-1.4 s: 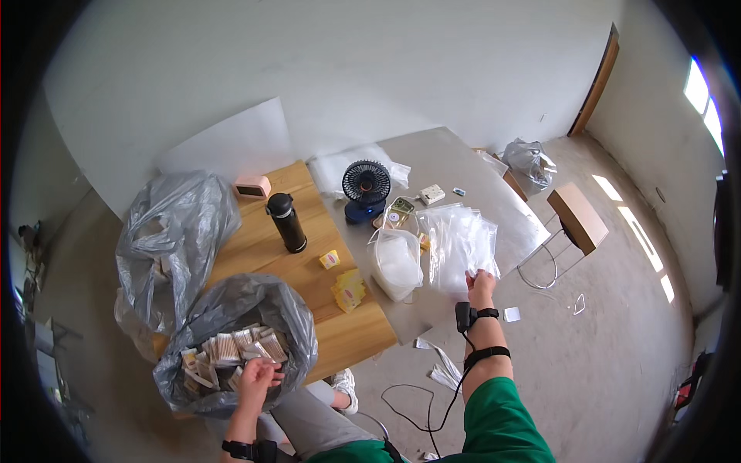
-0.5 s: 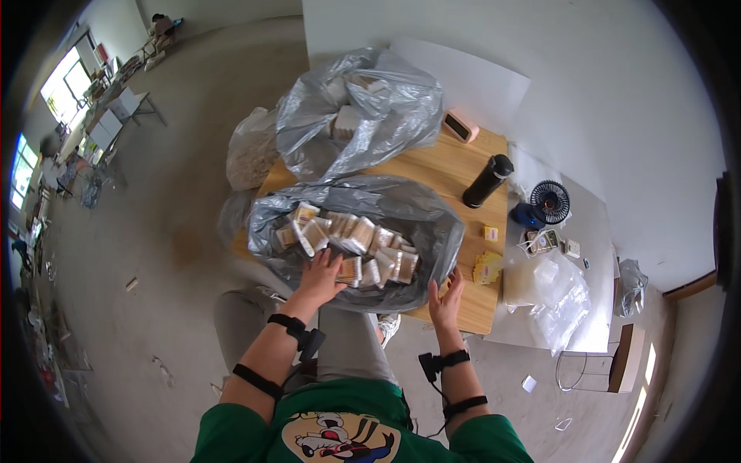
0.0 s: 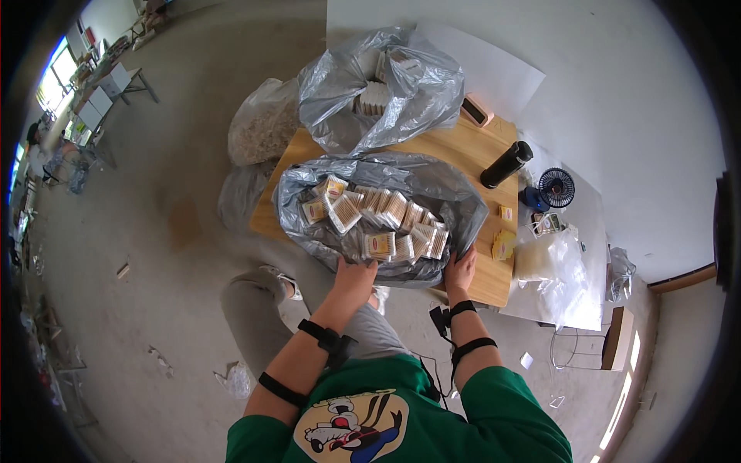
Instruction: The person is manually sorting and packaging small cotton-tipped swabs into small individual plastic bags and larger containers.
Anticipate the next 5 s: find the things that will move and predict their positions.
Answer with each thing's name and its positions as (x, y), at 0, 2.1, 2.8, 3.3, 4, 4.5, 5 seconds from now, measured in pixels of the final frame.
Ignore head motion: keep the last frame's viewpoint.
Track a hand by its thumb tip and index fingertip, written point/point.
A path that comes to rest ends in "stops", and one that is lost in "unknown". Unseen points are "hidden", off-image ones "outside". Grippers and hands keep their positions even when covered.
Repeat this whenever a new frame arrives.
small clear swab packet: (380, 245) (392, 233) (386, 229) (387, 233) (392, 232) (406, 226) (389, 230)
single yellow label card: (377, 245) hidden hidden hidden hidden (406, 227) hidden
left hand: (371, 288)/(372, 264) (381, 221)/(371, 216) (385, 229)/(382, 238) (388, 236)/(385, 241) (388, 241)/(382, 239) (382, 221)/(376, 220) (386, 231)/(383, 225)
right hand: (456, 252)/(472, 241) (401, 232)/(401, 226) (391, 231)/(395, 222) (391, 241)/(390, 224) (399, 235)/(405, 221) (414, 235)/(415, 223) (392, 232)/(396, 221)

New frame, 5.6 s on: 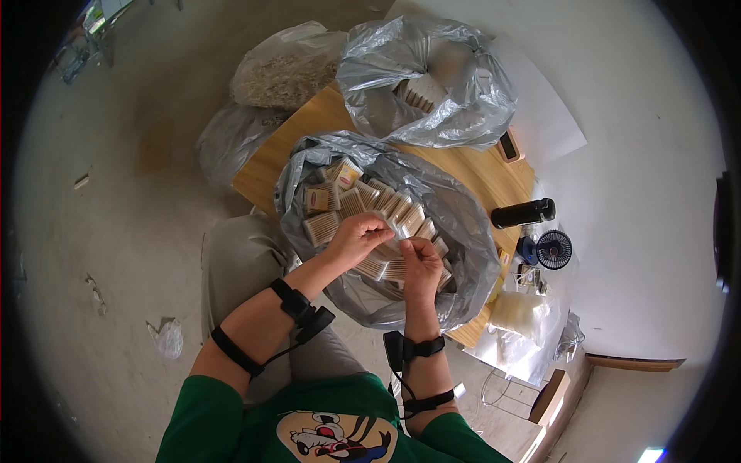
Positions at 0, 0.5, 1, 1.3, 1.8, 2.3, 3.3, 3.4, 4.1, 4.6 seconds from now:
small clear swab packet: (396, 237) (386, 245) (390, 246) (394, 242) (393, 237) (397, 244) (434, 253) (435, 253) (433, 272) (447, 320)
single yellow label card: hidden hidden (387, 248) (393, 242) (391, 237) (395, 243) (374, 247) (375, 246) (412, 294) (437, 321)
left hand: (391, 235)/(388, 235) (389, 235)/(387, 232) (392, 238)/(388, 230) (393, 241)/(388, 229) (380, 215)/(376, 224) (384, 218)/(378, 225) (373, 248)/(372, 237) (371, 251)/(371, 238) (409, 279)/(405, 277) (439, 312)/(428, 312)
right hand: (403, 243)/(404, 244) (392, 244)/(398, 237) (409, 237)/(412, 238) (422, 233)/(423, 236) (417, 234)/(415, 240) (426, 242)/(420, 249) (457, 243)/(456, 246) (461, 243)/(459, 246) (433, 284)/(430, 285) (457, 322)/(458, 319)

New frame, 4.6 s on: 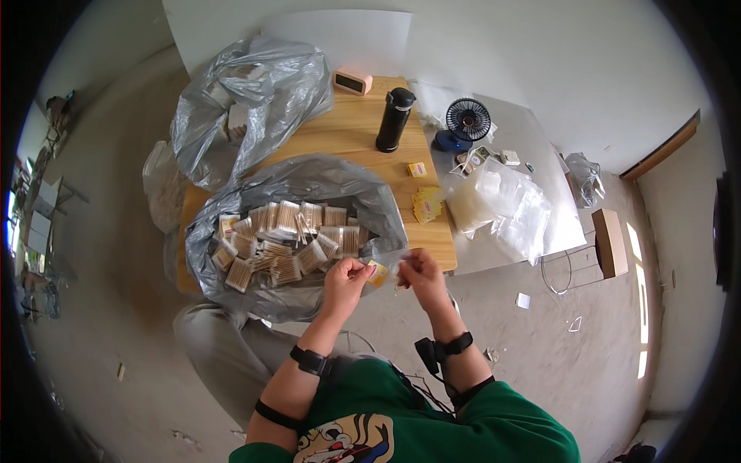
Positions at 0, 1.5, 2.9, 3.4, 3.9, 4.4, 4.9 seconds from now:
small clear swab packet: (394, 266) (427, 243) stops
single yellow label card: (377, 274) (379, 254) hidden hidden hidden hidden hidden
left hand: (372, 267)/(364, 273) (380, 262)/(379, 262) (416, 263)/(422, 251) (429, 257)/(424, 237) stops
right hand: (402, 261)/(404, 257) (388, 260)/(393, 255) (427, 217)/(432, 189) (426, 218)/(428, 193) (426, 217)/(427, 195) stops

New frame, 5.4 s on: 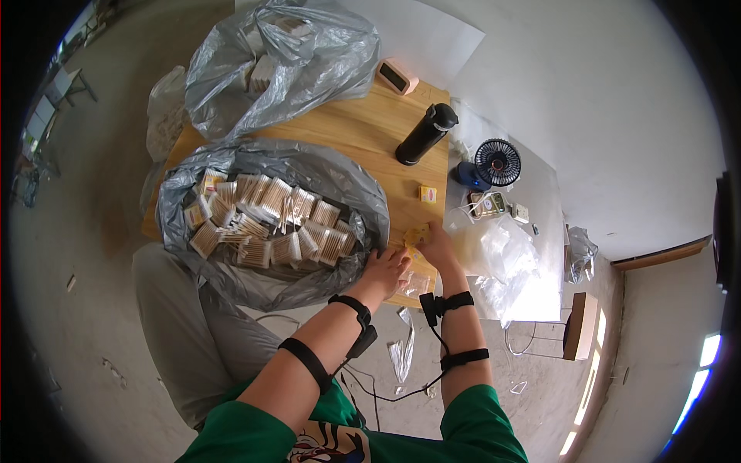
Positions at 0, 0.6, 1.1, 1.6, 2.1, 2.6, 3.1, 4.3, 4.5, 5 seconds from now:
left hand: (405, 284)/(407, 258) (407, 283)/(410, 259) (397, 254)/(400, 222) (404, 252)/(401, 224) (398, 249)/(400, 229) (408, 246)/(407, 231) (409, 244)/(406, 234) (408, 242)/(405, 237) (411, 240)/(405, 237) (400, 237)/(401, 236)
right hand: (419, 243)/(427, 225) (417, 245)/(425, 230) (405, 252)/(411, 241) (407, 250)/(414, 239) (407, 251)/(415, 237) (410, 250)/(414, 240) (412, 252)/(423, 235) (416, 248)/(421, 237) (416, 248)/(419, 237) (410, 254)/(419, 238)

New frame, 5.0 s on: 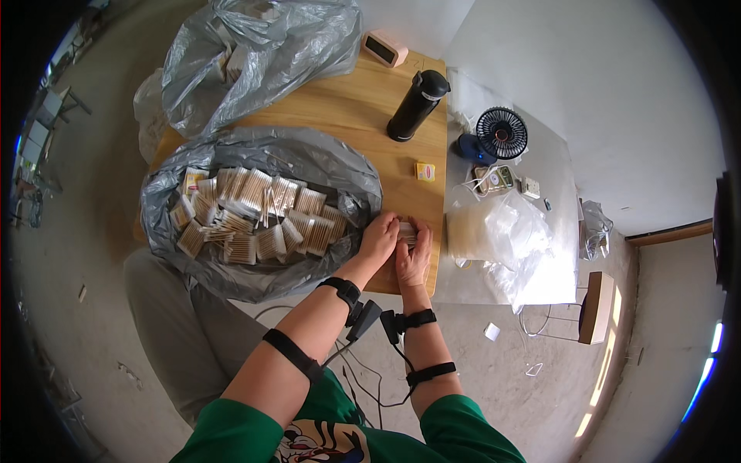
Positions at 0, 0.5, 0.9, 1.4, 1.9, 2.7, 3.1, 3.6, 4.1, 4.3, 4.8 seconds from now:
bunch of yellow label cards: (406, 231) (407, 232) (403, 228) (401, 227) (403, 231) (403, 232) (402, 228) (403, 226) (407, 230) (409, 216) (428, 188)
left hand: (395, 220)/(397, 218) (396, 248)/(404, 223) (396, 237)/(400, 222) (393, 232)/(395, 210) (392, 239)/(405, 208) (395, 239)/(396, 204) (396, 234)/(396, 204) (399, 235)/(396, 205) (401, 227)/(403, 217) (401, 217)/(400, 213) (333, 218)/(339, 213)
right hand: (406, 237)/(415, 219) (409, 239)/(415, 218) (413, 238)/(417, 219) (409, 239)/(414, 217) (405, 238)/(413, 214) (403, 237)/(411, 213) (402, 234)/(408, 218) (401, 233)/(411, 215) (408, 232)/(407, 218) (413, 220)/(418, 211) (432, 183)/(441, 184)

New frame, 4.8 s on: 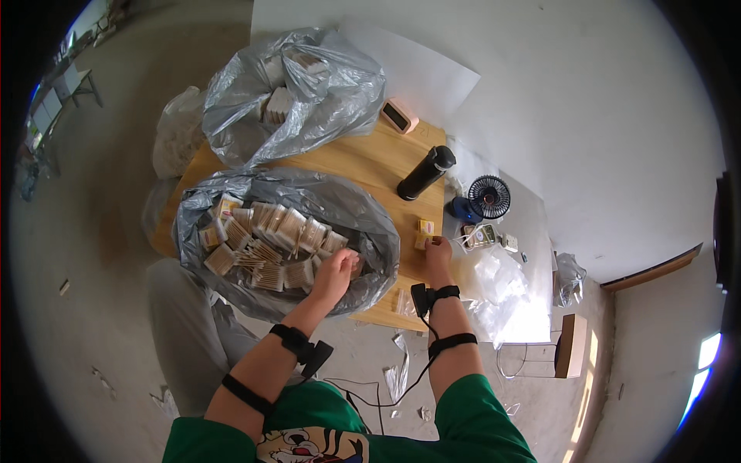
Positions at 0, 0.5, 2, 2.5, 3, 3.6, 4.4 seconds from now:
bunch of yellow label cards: (423, 241) (427, 240) (387, 239) stops
small clear swab packet: hidden hidden (307, 259) (300, 269) (295, 272) (295, 274) (286, 261)
left hand: (351, 259)/(354, 255) (312, 249)/(318, 246) (290, 264)/(293, 270) (289, 273)/(288, 280) (293, 276)/(291, 276) (292, 278)/(289, 278) (279, 259)/(275, 249)
right hand: (425, 237)/(433, 238) (437, 246)/(446, 243) (322, 260)/(323, 253) (308, 273)/(312, 261) (298, 277)/(298, 267) (301, 269)/(300, 257) (297, 259)/(299, 250)

